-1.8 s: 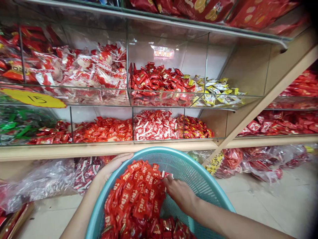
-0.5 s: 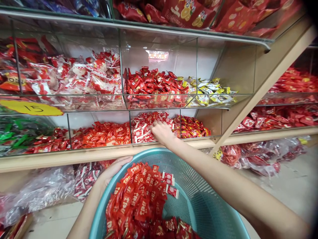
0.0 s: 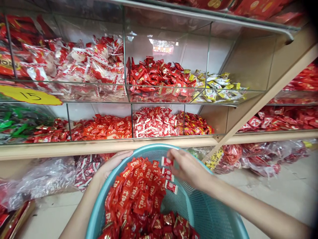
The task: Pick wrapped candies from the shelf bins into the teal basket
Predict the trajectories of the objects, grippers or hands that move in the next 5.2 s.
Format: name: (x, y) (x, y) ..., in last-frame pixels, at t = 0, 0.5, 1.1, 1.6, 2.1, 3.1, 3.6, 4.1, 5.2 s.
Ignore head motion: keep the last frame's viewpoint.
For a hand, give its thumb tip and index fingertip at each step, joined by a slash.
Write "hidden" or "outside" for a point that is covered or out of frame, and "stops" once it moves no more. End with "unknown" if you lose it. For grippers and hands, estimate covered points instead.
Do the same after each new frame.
red and white wrapped candy: (167, 161) (169, 180) (170, 180) (170, 180) (170, 180) hidden hidden hidden hidden
red and white wrapped candy: hidden hidden hidden (156, 128) (162, 147) (165, 170) (165, 170) (165, 170) hidden
red and white wrapped candy: hidden hidden hidden hidden hidden hidden hidden (162, 146) (166, 166)
right hand: (176, 166)/(170, 162) (176, 184)/(169, 176) (162, 149)/(162, 147) (153, 134)/(156, 134) (164, 151)/(164, 149) (161, 143)/(162, 147) (151, 132)/(150, 134) (163, 139)/(165, 142) (167, 168)/(168, 164)

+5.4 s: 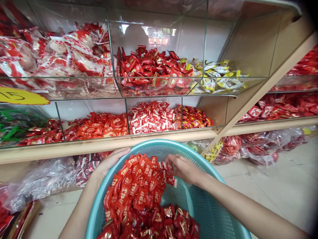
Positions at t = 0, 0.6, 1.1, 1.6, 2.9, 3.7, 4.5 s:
red and white wrapped candy: hidden hidden hidden hidden (175, 167) (178, 178) (178, 178)
right hand: (171, 171)/(167, 165) (167, 172)/(164, 163) (154, 126)/(160, 125) (154, 125)/(160, 124) (177, 164)/(179, 167) (179, 166)/(179, 165) (178, 121)/(176, 124)

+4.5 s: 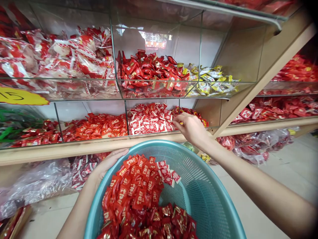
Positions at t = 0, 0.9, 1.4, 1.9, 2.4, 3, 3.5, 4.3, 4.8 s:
red and white wrapped candy: (175, 119) (174, 169) (174, 169) (174, 169) hidden hidden hidden hidden hidden
right hand: (176, 122)/(173, 125) (178, 160)/(172, 157) (156, 128)/(153, 123) (161, 128)/(162, 126) (176, 169)/(179, 171) (175, 170)/(177, 174) (174, 166)/(176, 168) (165, 125)/(164, 125) (152, 125)/(150, 126)

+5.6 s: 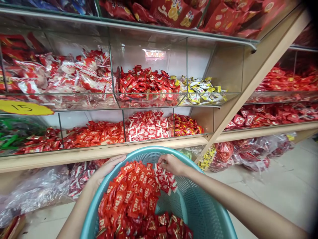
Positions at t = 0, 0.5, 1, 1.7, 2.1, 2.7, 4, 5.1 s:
right hand: (161, 165)/(159, 166) (151, 139)/(151, 141) (151, 130)/(150, 134) (168, 163)/(169, 168) (169, 160)/(170, 162) (128, 133)/(132, 130) (146, 146)/(144, 139) (137, 136)/(140, 135)

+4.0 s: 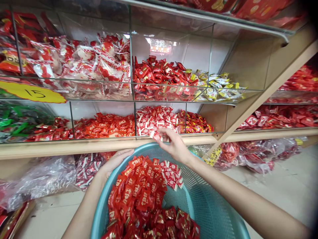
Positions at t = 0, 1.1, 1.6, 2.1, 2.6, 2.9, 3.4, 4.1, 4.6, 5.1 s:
red and white wrapped candy: hidden hidden (152, 126) (182, 177) (177, 192) (173, 193) (171, 190) (172, 193) stops
right hand: (158, 140)/(156, 133) (147, 130)/(150, 130) (151, 131)/(154, 130) (184, 177)/(185, 176) (181, 195)/(180, 192) (177, 196)/(174, 190) (174, 194)/(172, 188) (174, 124)/(172, 122) (175, 121)/(171, 119) (184, 170)/(176, 166)

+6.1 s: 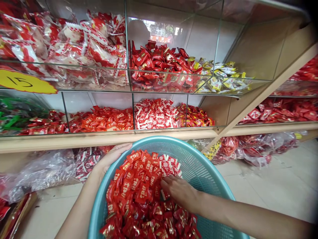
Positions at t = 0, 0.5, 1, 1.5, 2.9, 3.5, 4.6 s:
right hand: (172, 191)/(165, 190) (168, 131)/(166, 131) (165, 113)/(169, 112) (172, 124)/(176, 127) (167, 127)/(169, 129) (166, 129)/(170, 121) (172, 121)/(176, 120)

